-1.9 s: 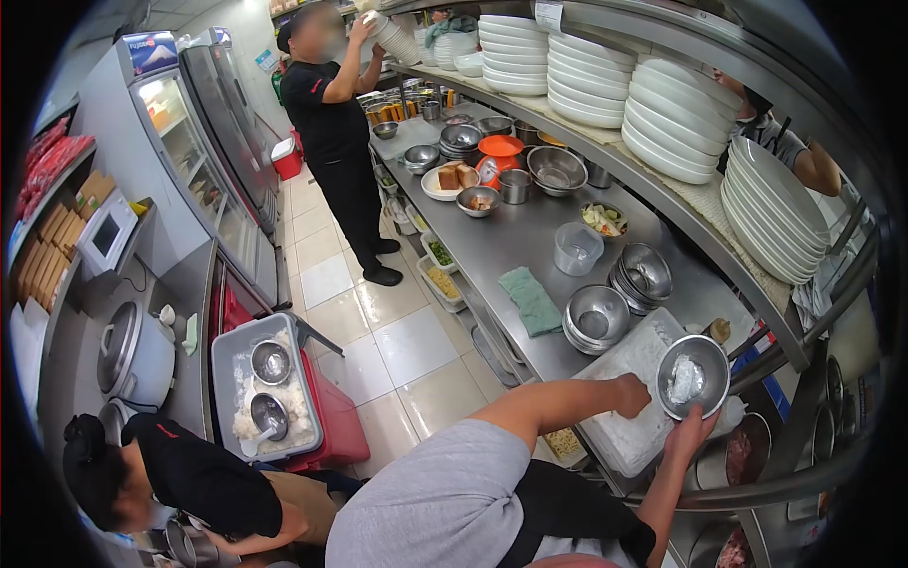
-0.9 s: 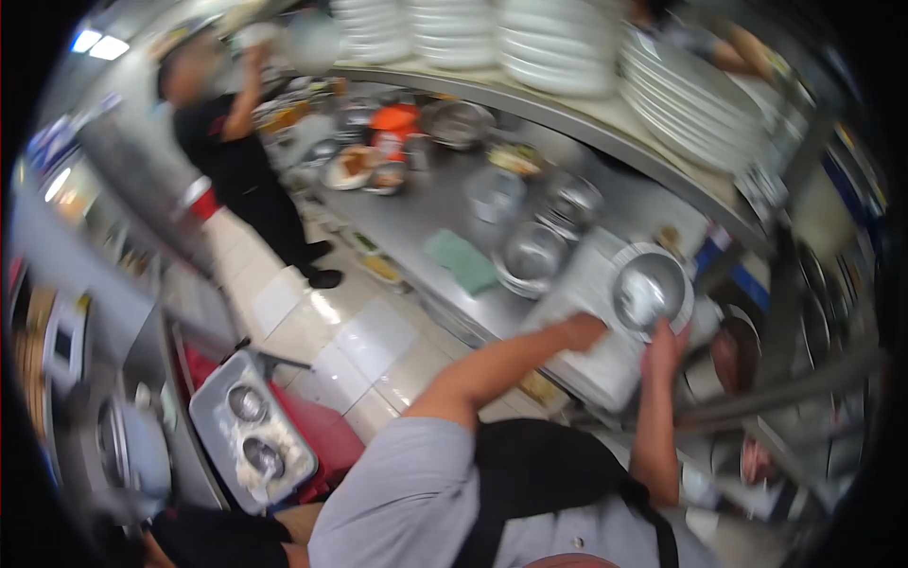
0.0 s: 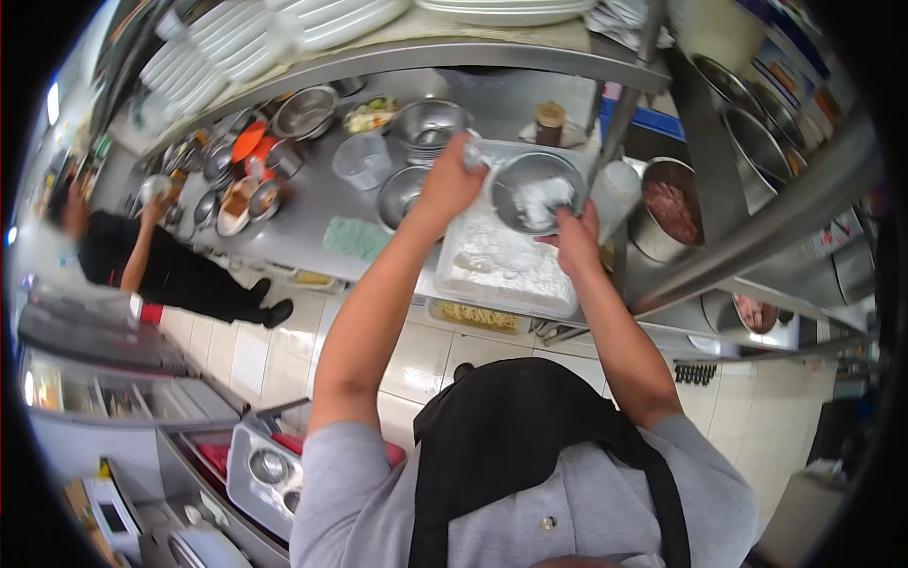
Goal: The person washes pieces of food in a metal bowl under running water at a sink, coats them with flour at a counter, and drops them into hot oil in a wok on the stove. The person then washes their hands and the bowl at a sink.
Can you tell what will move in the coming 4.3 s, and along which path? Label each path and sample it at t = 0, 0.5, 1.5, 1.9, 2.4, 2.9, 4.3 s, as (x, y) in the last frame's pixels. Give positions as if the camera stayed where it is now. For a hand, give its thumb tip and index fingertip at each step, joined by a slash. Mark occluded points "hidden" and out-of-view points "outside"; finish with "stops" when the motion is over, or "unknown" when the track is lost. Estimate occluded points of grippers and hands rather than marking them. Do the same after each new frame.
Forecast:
small metal bowl: (538, 193) (537, 200) (546, 189) (548, 193) (545, 194) (541, 197) (545, 226)
left hand: (485, 166)/(470, 133) (500, 258)/(508, 235) (527, 284)/(535, 254) (533, 272)/(534, 250) (534, 274)/(536, 257) (541, 265)/(554, 247) (472, 228)/(461, 205)
right hand: (560, 208)/(571, 189) (558, 217)/(566, 193) (569, 213)/(578, 188) (571, 216)/(577, 189) (567, 218)/(574, 188) (566, 219)/(573, 189) (568, 244)/(571, 219)

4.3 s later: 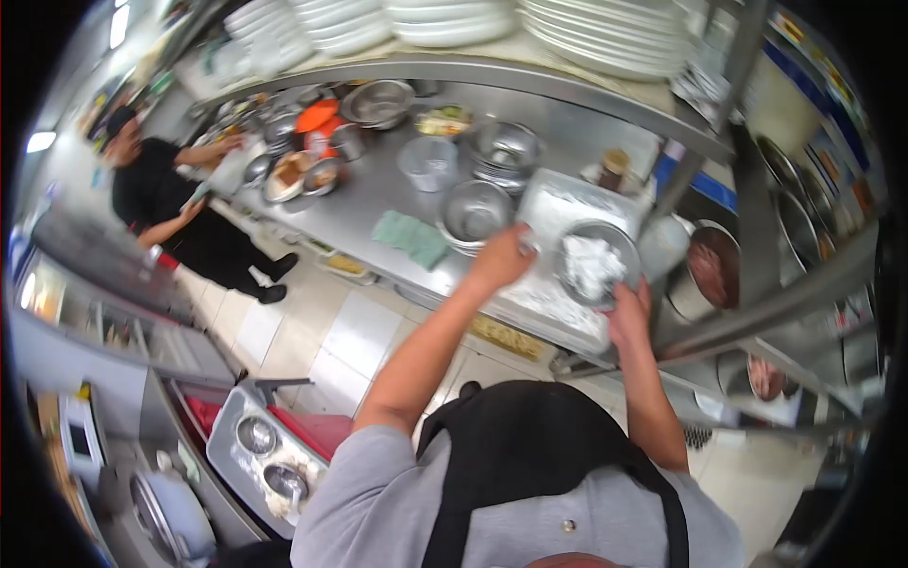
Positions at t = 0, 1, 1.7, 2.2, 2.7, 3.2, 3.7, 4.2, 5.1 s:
small metal bowl: (597, 264) (597, 277) (595, 261) (408, 206) (276, 214) (215, 220) (191, 224) (155, 232) (139, 229)
left hand: (533, 251)/(526, 227) (532, 294)/(529, 278) (537, 287)/(544, 268) (304, 285)/(315, 278) (242, 289)/(248, 284) (182, 293)/(185, 288) (146, 267)/(149, 263) (131, 276)/(133, 273) (120, 243)/(121, 244)
right hand: (616, 285)/(621, 263) (617, 304)/(621, 274) (614, 293)/(617, 291) (429, 231)/(429, 219) (288, 213)/(289, 202) (223, 215)/(224, 211) (195, 220)/(199, 216) (159, 226)/(160, 225) (141, 226)/(142, 224)

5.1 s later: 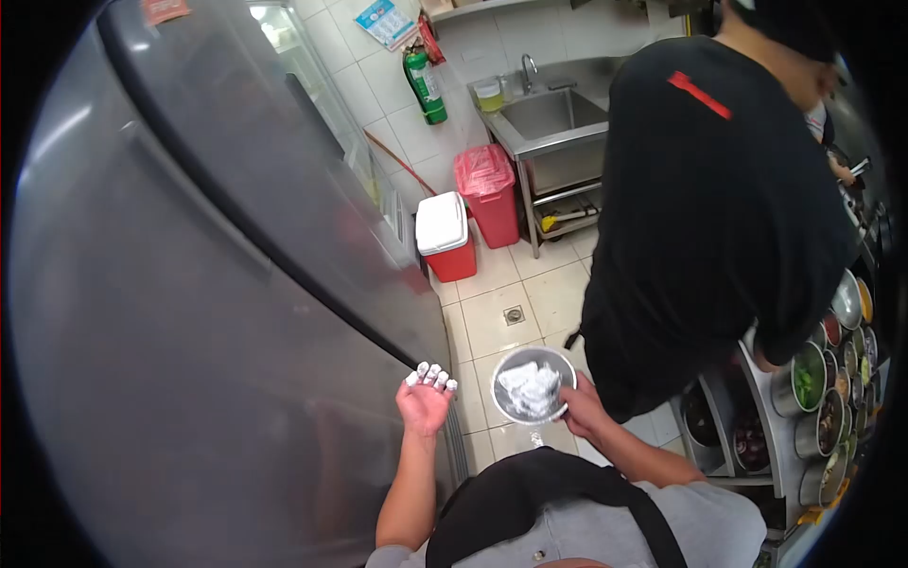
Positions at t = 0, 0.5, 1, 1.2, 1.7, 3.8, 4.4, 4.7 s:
small metal bowl: (533, 385) (532, 248) (570, 178) (568, 159) (548, 144) hidden (530, 317) (527, 376)
left hand: (419, 373)/(423, 378) (445, 216)/(448, 219) (510, 126)/(514, 128) (514, 94)/(518, 95) (529, 78)/(532, 83) unknown
right hand: (558, 397)/(553, 371) (546, 261)/(550, 247) (573, 187)/(579, 183) (568, 164)/(577, 163) (538, 146)/(554, 152) unknown

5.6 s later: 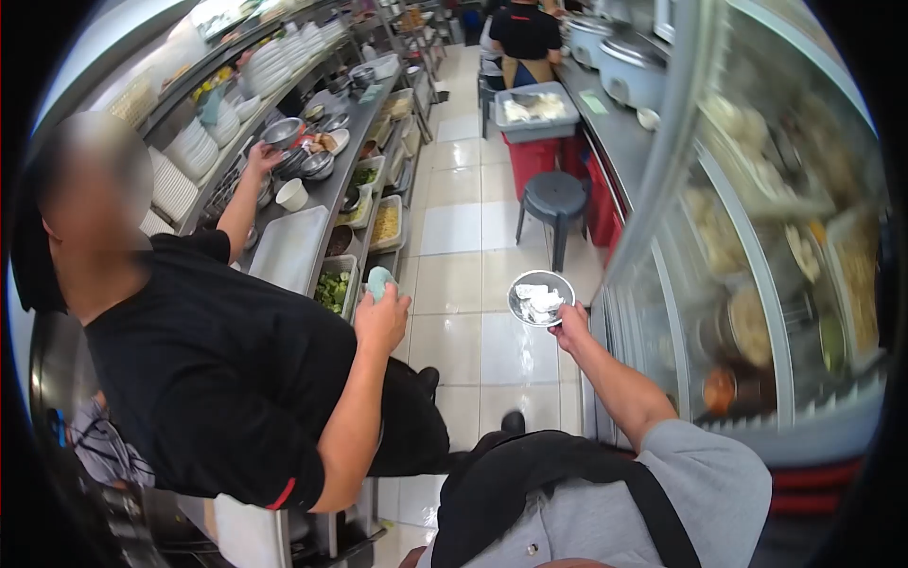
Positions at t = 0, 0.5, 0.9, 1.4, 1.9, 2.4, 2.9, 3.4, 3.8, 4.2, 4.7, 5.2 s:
small metal bowl: (542, 298) (536, 203) (485, 141) (453, 96) (455, 67) (442, 43) (451, 32) (445, 22) (433, 15) (419, 22) (368, 31) (344, 51)
left hand: (386, 346)/(385, 327) (360, 285)/(357, 273) (431, 280)/(425, 285) (399, 115)/(396, 121) (381, 84)/(378, 83) (405, 57)/(401, 62) (426, 34)/(424, 36) (429, 30)/(427, 33) (430, 24)/(428, 26) (415, 27)/(413, 30) (392, 34)/(392, 37) (357, 44)/(356, 47)
right hand: (560, 312)/(561, 301) (551, 207)/(548, 201) (499, 139)/(496, 137) (463, 93)/(462, 93) (462, 65)/(462, 65) (448, 42)/(449, 42) (455, 31)/(455, 31) (450, 21)/(449, 21) (438, 13)/(436, 14) (423, 19)/(420, 21) (372, 30)/(370, 31) (348, 50)/(347, 50)

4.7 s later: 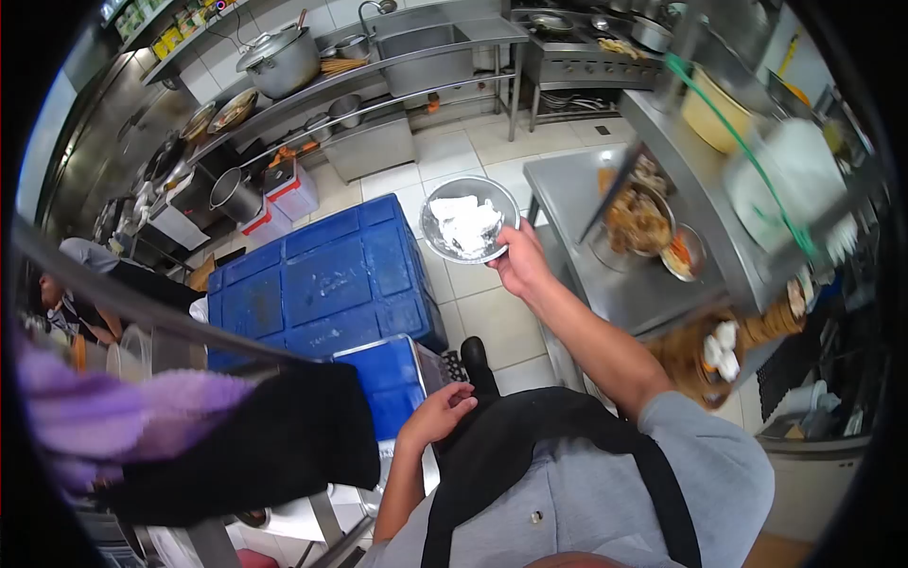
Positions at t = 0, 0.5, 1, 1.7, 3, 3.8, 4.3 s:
small metal bowl: (470, 220) (464, 124) (499, 81) (550, 33) (609, 21) (599, 20) (594, 10)
flour-coated food piece: hidden hidden hidden (548, 30) (603, 18) (594, 17) (597, 5)
flour-coated food piece: hidden hidden hidden (552, 35) (611, 22) (600, 20) hidden
flour-coated food piece: hidden hidden hidden (544, 35) (613, 23) (602, 22) hidden
left hand: (474, 401)/(471, 389) (406, 204)/(407, 204) (394, 110)/(394, 118) (535, 29)/(534, 29) (602, 18)/(601, 18) (595, 21)/(595, 20) (595, 15)/(594, 16)
right hand: (499, 236)/(498, 216) (476, 131)/(480, 127) (506, 88)/(507, 88) (554, 38)/(561, 40) (625, 75)/(625, 72) (625, 66)/(627, 70) (600, 8)/(598, 3)

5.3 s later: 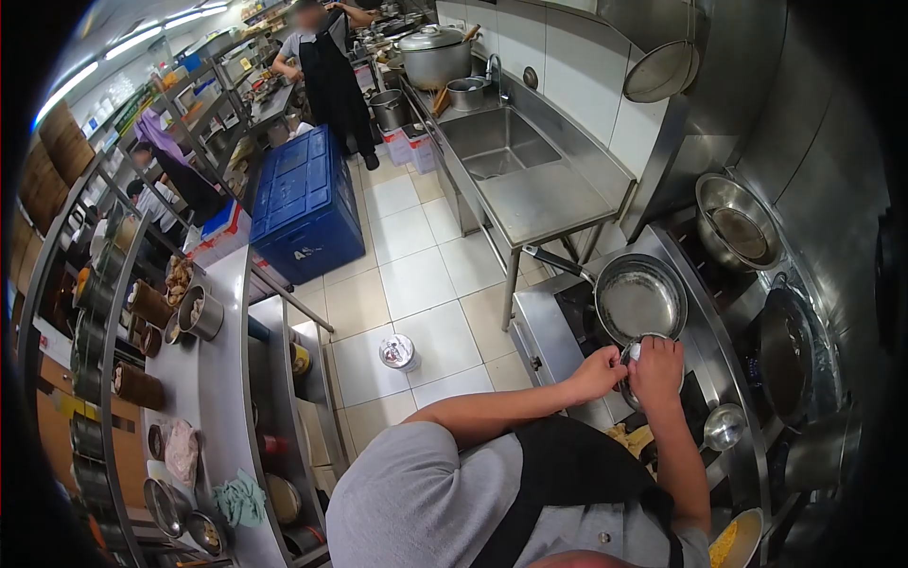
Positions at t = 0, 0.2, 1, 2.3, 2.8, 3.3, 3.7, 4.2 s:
small metal bowl: (645, 375) (644, 371) (637, 360) (708, 399) (696, 398) (706, 404) (707, 407) (744, 391)
flour-coated food piece: (636, 352) (637, 349) (638, 348) (809, 351) (791, 363) (796, 364) (796, 364) hidden
flour-coated food piece: hidden hidden hidden (714, 400) (704, 398) (716, 408) (709, 408) (793, 351)
flour-coated food piece: hidden hidden hidden (700, 403) (690, 401) (700, 403) (699, 407) (743, 394)
left hand: (626, 369)/(616, 370) (622, 366)/(613, 366) (613, 356)/(603, 358) (682, 393)/(680, 387) (673, 394)/(671, 389) (684, 395)/(680, 390) (689, 396)/(686, 391) (726, 383)/(724, 381)
right hand: (634, 364)/(647, 347) (634, 362)/(647, 347) (640, 352)/(651, 346) (807, 353)/(812, 357) (803, 353)/(806, 359) (709, 427)/(715, 417) (704, 429)/(712, 406) (788, 351)/(794, 356)

